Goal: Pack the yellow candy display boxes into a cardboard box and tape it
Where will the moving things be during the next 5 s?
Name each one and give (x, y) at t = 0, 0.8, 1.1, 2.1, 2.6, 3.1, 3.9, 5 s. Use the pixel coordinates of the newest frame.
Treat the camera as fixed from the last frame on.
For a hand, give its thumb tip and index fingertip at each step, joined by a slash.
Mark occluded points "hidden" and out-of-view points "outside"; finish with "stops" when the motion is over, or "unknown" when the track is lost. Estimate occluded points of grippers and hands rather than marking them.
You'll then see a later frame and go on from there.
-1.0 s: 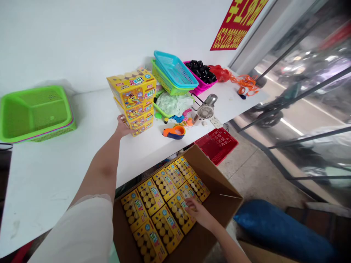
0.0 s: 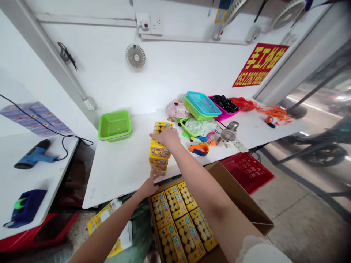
yellow candy display box: (160, 139) (239, 196) (232, 205) (224, 215) (219, 215) (221, 216) (217, 217) (217, 217)
yellow candy display box: (159, 155) (167, 146) (203, 171) (207, 188) (203, 188) stops
yellow candy display box: (159, 164) (159, 164) (159, 164) (159, 164) (159, 164) (161, 153) (128, 184) (218, 181)
yellow candy display box: (159, 172) (159, 172) (159, 172) (159, 172) (159, 172) (159, 167) (160, 160) (265, 210)
right hand: (150, 136)/(170, 128) (233, 202)/(241, 181) (228, 215)/(229, 193) (219, 227)/(216, 198) (218, 226)/(215, 200) (213, 209)/(212, 199) (149, 160)/(163, 155) (266, 222)/(288, 213)

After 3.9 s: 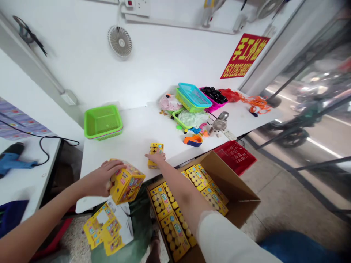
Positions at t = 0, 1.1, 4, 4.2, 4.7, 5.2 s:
yellow candy display box: (126, 183) (214, 169) (207, 172) hidden hidden hidden
yellow candy display box: (156, 155) (257, 190) (225, 193) hidden hidden hidden
left hand: (113, 188)/(126, 168) (214, 174)/(222, 168) (177, 200)/(168, 199) (177, 200)/(168, 199) (200, 228)/(185, 215) outside/(206, 241)
right hand: (146, 156)/(160, 149) (259, 200)/(276, 190) unknown

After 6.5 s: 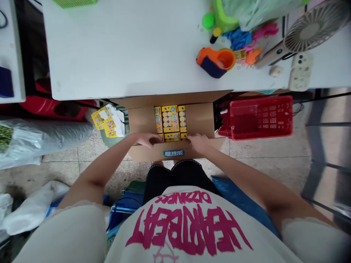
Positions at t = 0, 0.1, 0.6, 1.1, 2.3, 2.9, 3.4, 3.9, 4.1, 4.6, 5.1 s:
brown cardboard box: (173, 128) (172, 128) (167, 127) (166, 133) (163, 133) (160, 135) (165, 156) stops
orange and blue tape dispenser: (216, 61) (216, 61) (216, 61) (216, 61) (216, 61) (203, 68) (269, 84) hidden hidden hidden hidden
left hand: (152, 149)/(161, 143) (154, 141)/(157, 130) (153, 134)/(145, 130) (149, 137)/(144, 136) (159, 129)/(153, 122) (158, 129)/(154, 121) unknown
right hand: (192, 143)/(187, 139) (190, 137)/(186, 125) (170, 108)/(166, 97) (166, 124)/(163, 116) (171, 131)/(168, 124) (197, 83)/(202, 79) unknown

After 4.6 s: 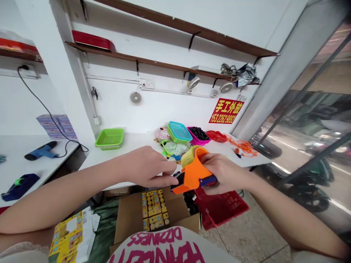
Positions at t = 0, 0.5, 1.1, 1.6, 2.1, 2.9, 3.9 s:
brown cardboard box: (155, 214) (155, 214) (155, 214) (155, 214) (151, 211) (151, 214) (146, 218)
orange and blue tape dispenser: (194, 172) (185, 172) (185, 172) (183, 160) (167, 158) hidden (122, 218)
left hand: (175, 181)/(161, 176) (162, 178)/(152, 174) (148, 177)/(143, 184) (134, 166)/(129, 166) (140, 235)/(144, 231) (127, 239)/(113, 230) (126, 240)/(128, 228)
right hand: (205, 184)/(206, 181) (198, 183)/(200, 181) (201, 180)/(202, 177) (187, 169)/(192, 167) (168, 167)/(173, 165) unknown

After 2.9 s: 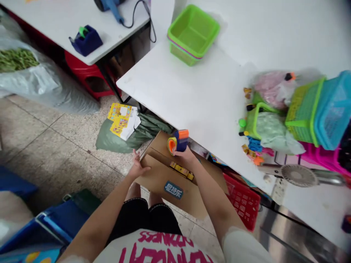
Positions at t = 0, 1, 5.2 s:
brown cardboard box: (180, 175) (175, 173) (171, 171)
left hand: (150, 167)/(144, 151) (150, 168)/(154, 160) unknown

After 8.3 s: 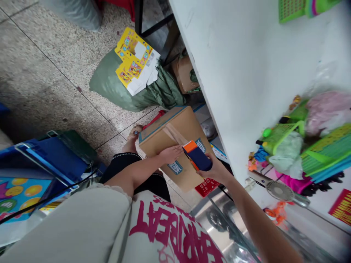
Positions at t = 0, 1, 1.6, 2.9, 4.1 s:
orange and blue tape dispenser: (197, 156) (218, 195) (210, 187) (213, 190) (221, 209)
left hand: (179, 157)/(183, 152) (182, 158)/(187, 150) (184, 159)/(187, 150) (198, 176)/(205, 173) (197, 175)/(203, 172)
right hand: (197, 171)/(200, 158) (219, 207)/(219, 193) (212, 196)/(212, 187) (214, 198)/(213, 190) (221, 204)/(221, 198)

